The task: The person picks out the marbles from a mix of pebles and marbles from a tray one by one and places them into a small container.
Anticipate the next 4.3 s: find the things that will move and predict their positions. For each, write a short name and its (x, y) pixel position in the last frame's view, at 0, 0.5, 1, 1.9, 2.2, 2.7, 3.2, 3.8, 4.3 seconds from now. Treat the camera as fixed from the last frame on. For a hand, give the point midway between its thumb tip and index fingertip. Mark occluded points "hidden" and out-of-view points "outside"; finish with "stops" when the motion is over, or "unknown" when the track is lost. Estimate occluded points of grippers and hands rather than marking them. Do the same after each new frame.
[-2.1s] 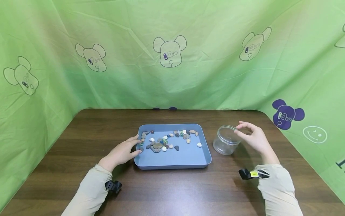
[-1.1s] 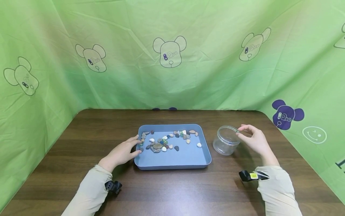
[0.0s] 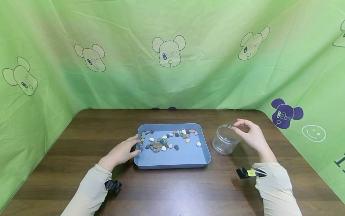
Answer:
right hand: (243, 127) (230, 123) (218, 123) (201, 125) (197, 124) (194, 122) (193, 123) (191, 125) (191, 131)

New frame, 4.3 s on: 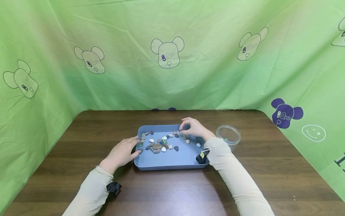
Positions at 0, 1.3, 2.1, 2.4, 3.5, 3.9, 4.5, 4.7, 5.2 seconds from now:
blue-green glass marble: (181, 136) (181, 135) (181, 135) (180, 133) (181, 127) (182, 126) (186, 125) (187, 125) (190, 125)
right hand: (190, 132) (190, 136) (190, 135) (190, 133) (191, 127) (192, 126) (195, 125) (196, 125) (200, 125)

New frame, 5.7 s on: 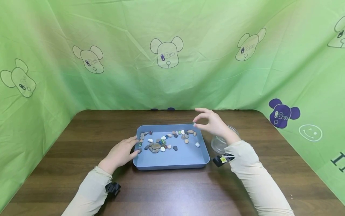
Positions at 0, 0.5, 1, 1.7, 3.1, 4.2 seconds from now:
blue-green glass marble: (194, 124) (200, 124) (205, 125) (214, 125) (229, 128) hidden
right hand: (203, 124) (209, 124) (214, 126) (224, 126) (239, 128) (242, 129)

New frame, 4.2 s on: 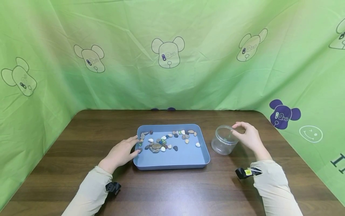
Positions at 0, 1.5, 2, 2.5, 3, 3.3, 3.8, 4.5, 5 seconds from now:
right hand: (242, 130) (207, 119) (200, 120) (196, 122) (193, 123) (191, 124) (190, 129) (190, 132) (190, 134)

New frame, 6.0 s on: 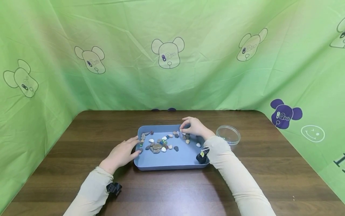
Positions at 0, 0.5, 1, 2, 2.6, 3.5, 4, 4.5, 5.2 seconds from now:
yellow-green glass marble: (181, 130) (181, 126) (182, 124) (188, 125) (190, 125) (198, 126) (204, 126) (210, 127) (216, 127)
right hand: (190, 130) (190, 127) (191, 125) (197, 125) (200, 126) (208, 126) (213, 127) (219, 128) (226, 128)

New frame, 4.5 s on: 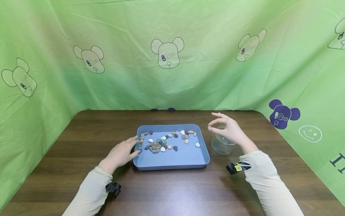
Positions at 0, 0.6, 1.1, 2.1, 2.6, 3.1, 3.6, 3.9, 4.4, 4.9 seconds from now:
yellow-green glass marble: (209, 127) (215, 127) (220, 127) (225, 128) (217, 149) (217, 149) (217, 149) (217, 149) hidden hidden
right hand: (218, 128) (225, 128) (229, 128) (235, 129) (236, 129) (232, 126) (215, 123) (204, 123) (192, 125) (184, 127)

